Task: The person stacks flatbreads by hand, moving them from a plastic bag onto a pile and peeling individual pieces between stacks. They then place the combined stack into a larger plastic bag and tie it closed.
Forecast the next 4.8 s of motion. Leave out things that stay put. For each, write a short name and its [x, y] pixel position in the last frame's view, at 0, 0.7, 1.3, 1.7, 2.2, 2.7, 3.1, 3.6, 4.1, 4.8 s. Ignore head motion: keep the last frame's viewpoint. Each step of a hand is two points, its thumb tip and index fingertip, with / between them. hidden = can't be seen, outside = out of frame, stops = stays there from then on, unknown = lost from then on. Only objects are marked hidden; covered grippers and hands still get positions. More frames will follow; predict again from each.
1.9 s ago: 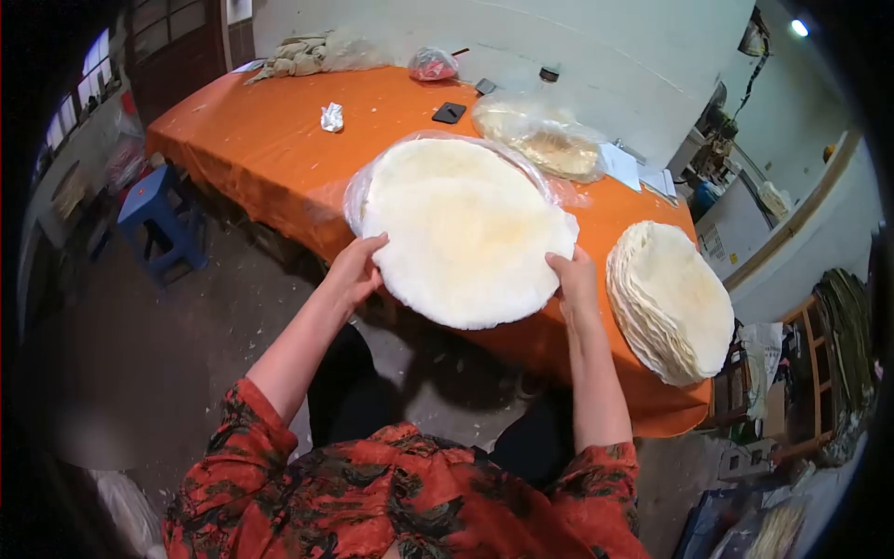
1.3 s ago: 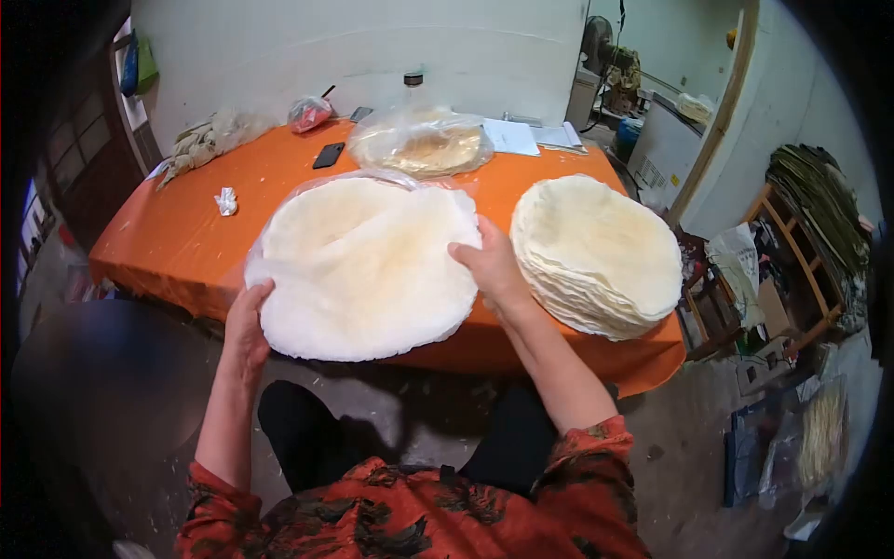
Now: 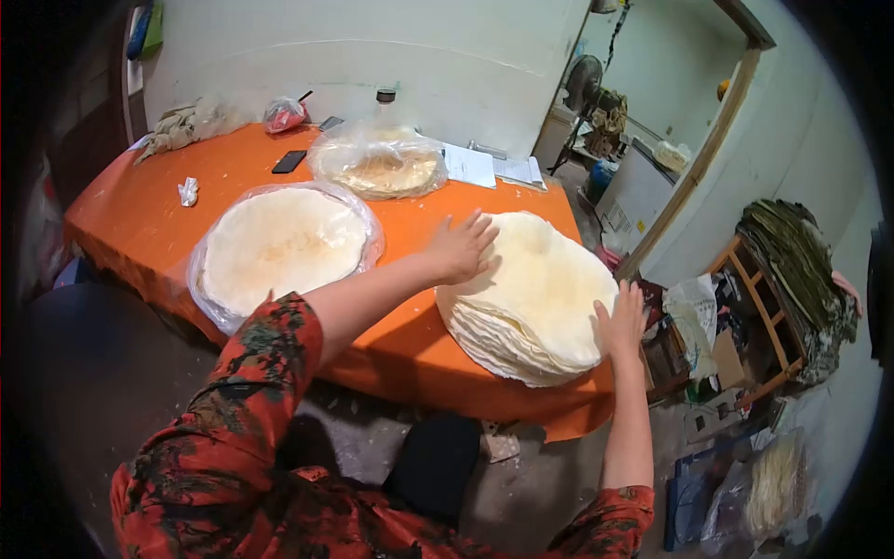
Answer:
bunch of thin round flatbreads: [539, 284] [509, 279] stops
bunch of thin round flatbreads: [284, 249] [284, 249] [280, 250] [304, 223] [275, 251] [275, 249] [273, 249] [271, 250] [275, 228] [278, 260]
left hand: [486, 263]/[491, 225] [242, 343]/[233, 323] [238, 357]/[230, 329] [243, 347]/[237, 317] [231, 333]/[227, 311] [212, 316]/[223, 302] [212, 314]/[220, 300] [214, 320]/[224, 301] [209, 315]/[223, 311] [210, 313]/[228, 306]
right hand: [599, 306]/[627, 282] [381, 300]/[381, 292] [269, 304]/[265, 289] [289, 202]/[289, 202] [266, 294]/[257, 289] [266, 292]/[271, 283] [258, 302]/[261, 282] [262, 291]/[258, 284] [275, 254]/[261, 246] [277, 323]/[273, 307]

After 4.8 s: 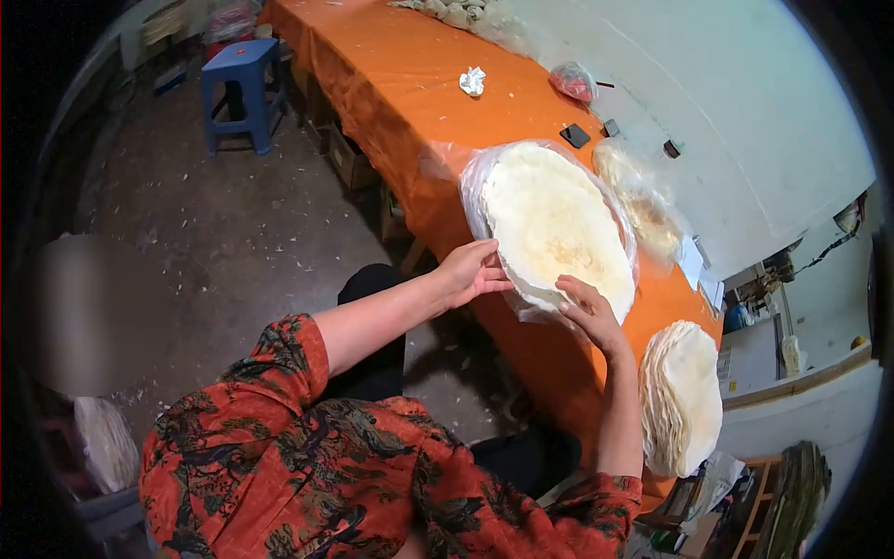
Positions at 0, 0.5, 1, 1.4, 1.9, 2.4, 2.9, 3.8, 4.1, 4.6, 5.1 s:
bunch of thin round flatbreads: [555, 231] [584, 224] [582, 230] [562, 236] [557, 237] [564, 244] [541, 281] [743, 369] [687, 395] [691, 401] [685, 396]
left hand: [495, 240]/[512, 246] [512, 266]/[518, 255] [507, 254]/[514, 254] [507, 252]/[516, 255] [508, 249]/[518, 256] [531, 259]/[534, 254] [484, 272]/[490, 261] [748, 329]/[747, 323] [675, 367]/[676, 361] [675, 375]/[676, 367] [674, 365]/[686, 345]
right hand: [562, 307]/[560, 286] [684, 197]/[674, 187] [676, 190]/[669, 187] [638, 248]/[630, 234] [574, 305]/[571, 284] [571, 313]/[575, 296] [627, 353]/[610, 332] [769, 431]/[775, 417] [700, 454]/[703, 450] [721, 445]/[717, 437] [710, 432]/[714, 430]

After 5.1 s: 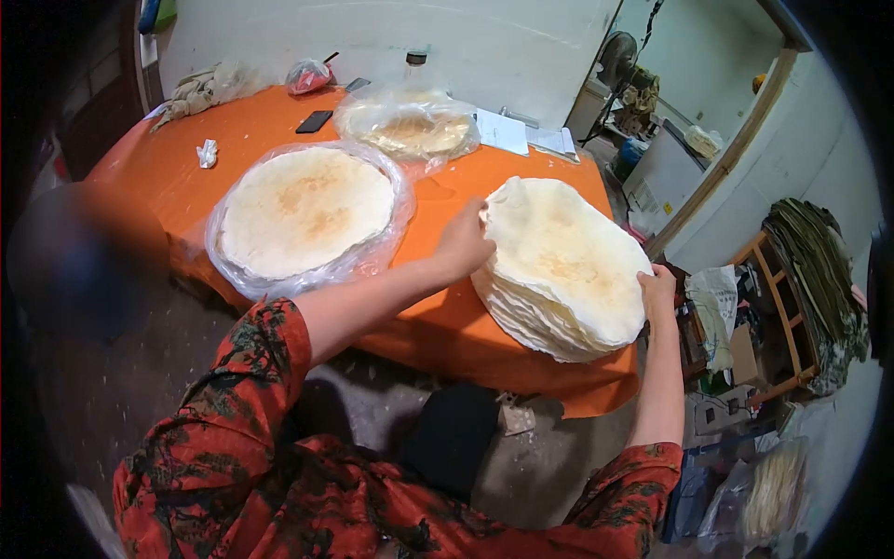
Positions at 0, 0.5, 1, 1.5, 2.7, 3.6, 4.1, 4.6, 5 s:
bunch of thin round flatbreads: [307, 210] [307, 210] [307, 210] [307, 210] [303, 204] [296, 210] [294, 211] [321, 124] [309, 170]
left hand: [487, 242]/[487, 212] [513, 246]/[510, 211] [407, 320]/[413, 282] [277, 333]/[271, 309] [254, 294]/[248, 266] [255, 295]/[247, 269] [258, 296]/[249, 257] [265, 295]/[252, 261] [217, 262]/[240, 259]
right hand: [637, 271]/[643, 265] [626, 279]/[641, 265] [527, 286]/[549, 260] [519, 318]/[538, 285] [299, 211]/[292, 213] [276, 244]/[276, 241] [262, 258]/[265, 248] [309, 98]/[304, 98] [302, 136]/[299, 139]

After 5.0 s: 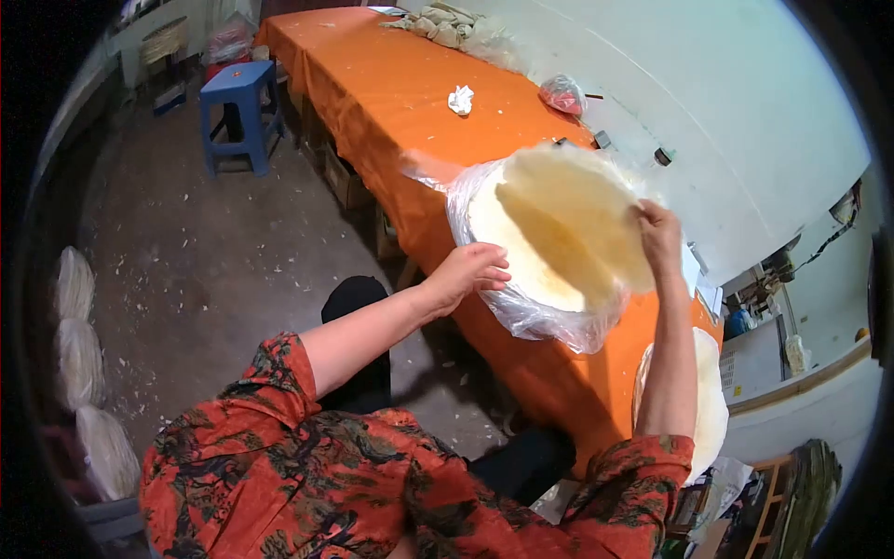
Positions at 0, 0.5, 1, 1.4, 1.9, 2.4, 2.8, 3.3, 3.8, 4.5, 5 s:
bunch of thin round flatbreads: [584, 217] [542, 270] [531, 295] [526, 291] [718, 361] [691, 402] [690, 406] [698, 407] [689, 400] stops
left hand: [501, 249]/[505, 254] [499, 276]/[505, 258] [464, 282]/[469, 271] [460, 257]/[464, 256] [731, 297]/[730, 297] [674, 370]/[677, 363] [667, 371]/[676, 346] [691, 387]/[705, 370] [648, 397]/[655, 379] [478, 320]/[492, 289] [493, 318]/[508, 284]
right hand: [634, 213]/[627, 209] [497, 380]/[500, 384] [620, 358]/[604, 336] [600, 332]/[600, 316] [772, 406]/[777, 390] [703, 458]/[707, 452] [704, 460]/[713, 455] [712, 455]/[735, 450] [716, 450]/[721, 451] [529, 297]/[537, 276] [542, 285]/[543, 278]

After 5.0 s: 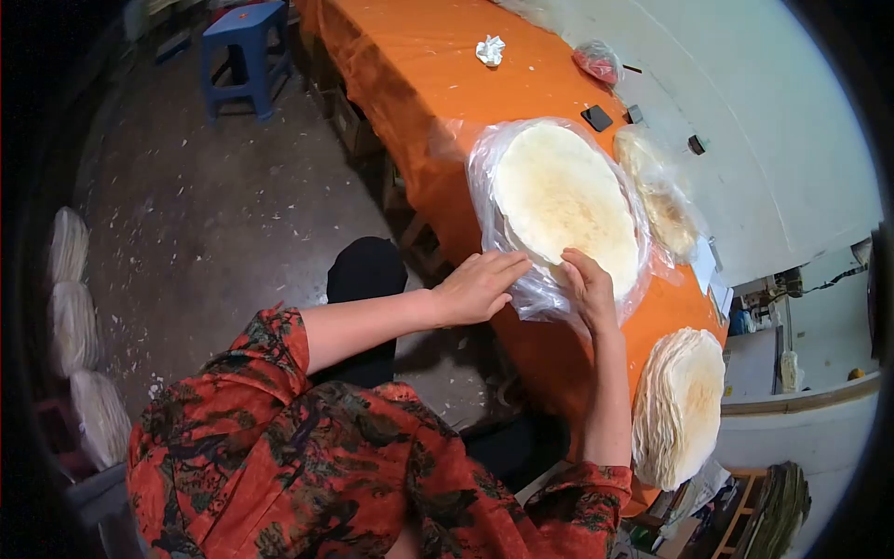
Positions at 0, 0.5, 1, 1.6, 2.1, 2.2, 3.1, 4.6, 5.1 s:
bunch of thin round flatbreads: [564, 205] [565, 206] [620, 188] [573, 209] [656, 156] [644, 143] [570, 236] [549, 250] [550, 256]
left hand: [507, 297]/[528, 263] [511, 298]/[534, 257] [514, 294]/[536, 255] [519, 285]/[540, 259] [518, 270]/[526, 235] [527, 268]/[529, 239] [512, 212]/[534, 226] [509, 204]/[510, 199] [506, 218]/[506, 200]
right hand: [564, 266]/[566, 258] [559, 273]/[564, 257] [685, 164]/[675, 165] [554, 274]/[566, 250] [722, 166]/[715, 162] [696, 202]/[689, 189] [544, 306]/[564, 273] [628, 302]/[623, 294] [625, 304]/[634, 290]

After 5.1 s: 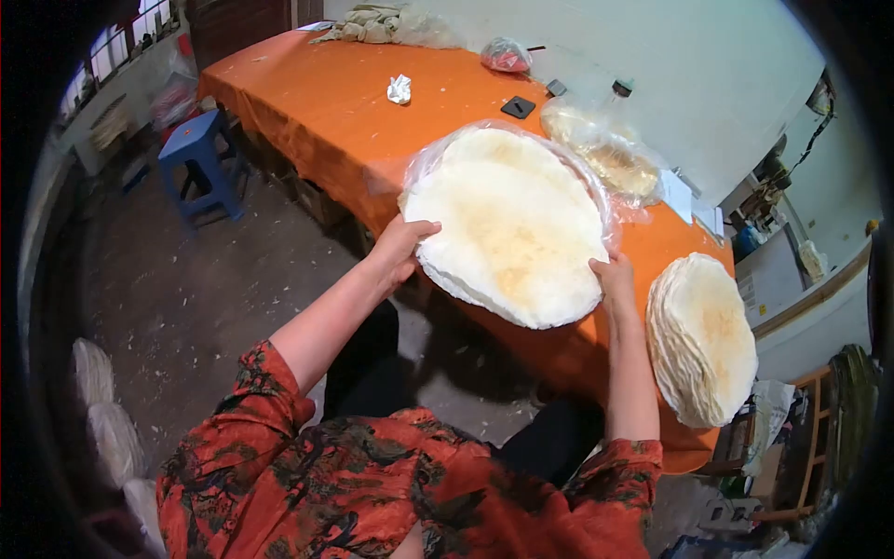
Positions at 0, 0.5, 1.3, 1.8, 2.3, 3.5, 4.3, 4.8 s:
bunch of thin round flatbreads: [507, 245] [580, 235] [709, 336] [719, 337] [713, 330] stops
bunch of thin round flatbreads: [503, 148] [503, 148] [503, 148] [503, 148] [503, 148] [551, 149] [522, 169] [505, 194]
left hand: [440, 225]/[440, 210] [521, 199]/[519, 171] [686, 302]/[684, 295] [683, 339]/[694, 321] [512, 226]/[510, 193] [452, 261]/[463, 234] [449, 249]/[445, 229] [452, 246]/[448, 219]
right hand: [595, 259]/[600, 243] [690, 254]/[695, 238] [738, 392]/[743, 389] [746, 392]/[761, 380] [684, 399]/[704, 380] [590, 105]/[582, 107] [547, 194]/[542, 183] [502, 225]/[509, 223]

